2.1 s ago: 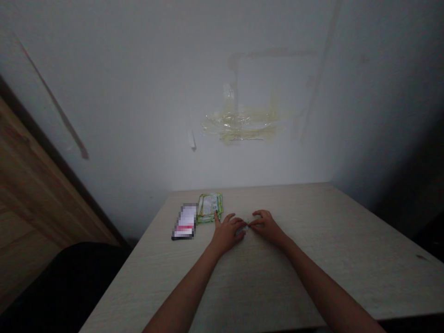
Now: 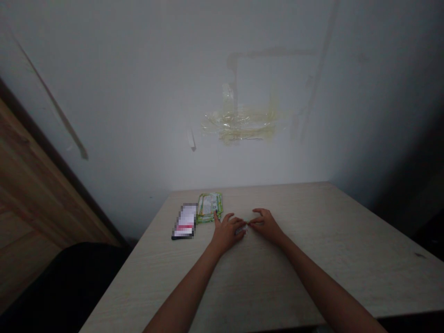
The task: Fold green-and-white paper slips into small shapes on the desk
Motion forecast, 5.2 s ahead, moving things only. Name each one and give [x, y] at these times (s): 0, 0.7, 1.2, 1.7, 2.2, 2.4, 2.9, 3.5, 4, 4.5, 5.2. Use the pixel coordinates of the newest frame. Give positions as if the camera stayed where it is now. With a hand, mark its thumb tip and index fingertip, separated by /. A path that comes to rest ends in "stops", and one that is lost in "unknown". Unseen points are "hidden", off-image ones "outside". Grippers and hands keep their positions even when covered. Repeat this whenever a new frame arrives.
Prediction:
left hand: [245, 232]/[247, 224] [245, 232]/[247, 223] [245, 233]/[247, 223] [245, 232]/[248, 223] [244, 230]/[248, 222] [244, 230]/[248, 221] [244, 230]/[247, 222] [244, 230]/[247, 222] [243, 230]/[242, 215] [241, 230]/[240, 220] [241, 228]/[243, 217]

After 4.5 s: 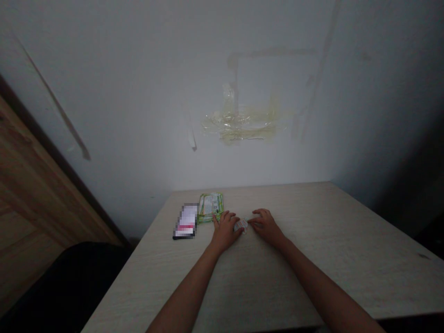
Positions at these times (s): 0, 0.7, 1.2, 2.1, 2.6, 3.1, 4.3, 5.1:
left hand: [242, 230]/[241, 220] [242, 228]/[244, 217] [244, 229]/[246, 224] [242, 231]/[245, 222] [241, 227]/[240, 221] [240, 228]/[240, 224] [237, 222]/[237, 224] [239, 221]/[236, 223]

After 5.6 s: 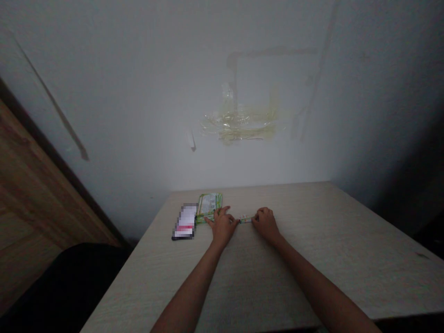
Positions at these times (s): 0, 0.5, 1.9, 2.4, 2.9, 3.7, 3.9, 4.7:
left hand: [238, 220]/[236, 223] [238, 223]/[243, 217] [244, 227]/[243, 224] stops

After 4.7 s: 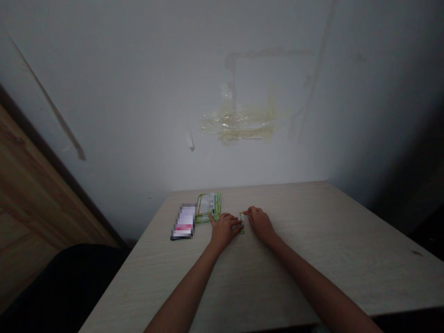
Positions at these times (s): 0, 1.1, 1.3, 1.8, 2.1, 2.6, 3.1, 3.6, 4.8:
right hand: [249, 216]/[246, 215] [247, 220]/[250, 214] [247, 220]/[249, 215] [247, 224]/[250, 218] [248, 227]/[250, 221] [248, 233]/[250, 224] [247, 228]/[251, 221] [247, 232]/[251, 223] [248, 224]/[251, 220]

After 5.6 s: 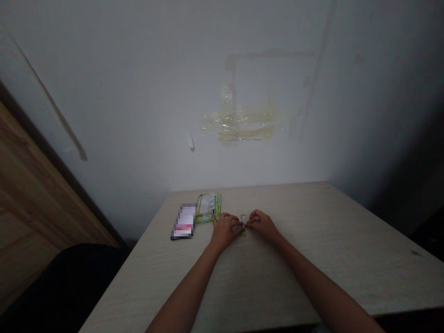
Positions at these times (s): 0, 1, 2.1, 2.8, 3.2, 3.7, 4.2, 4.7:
right hand: [248, 225]/[251, 220] [249, 216]/[250, 214] [246, 222]/[248, 216] [248, 228]/[249, 223] [248, 231]/[249, 226] [248, 230]/[250, 223] [248, 224]/[249, 220] [247, 222]/[249, 219]

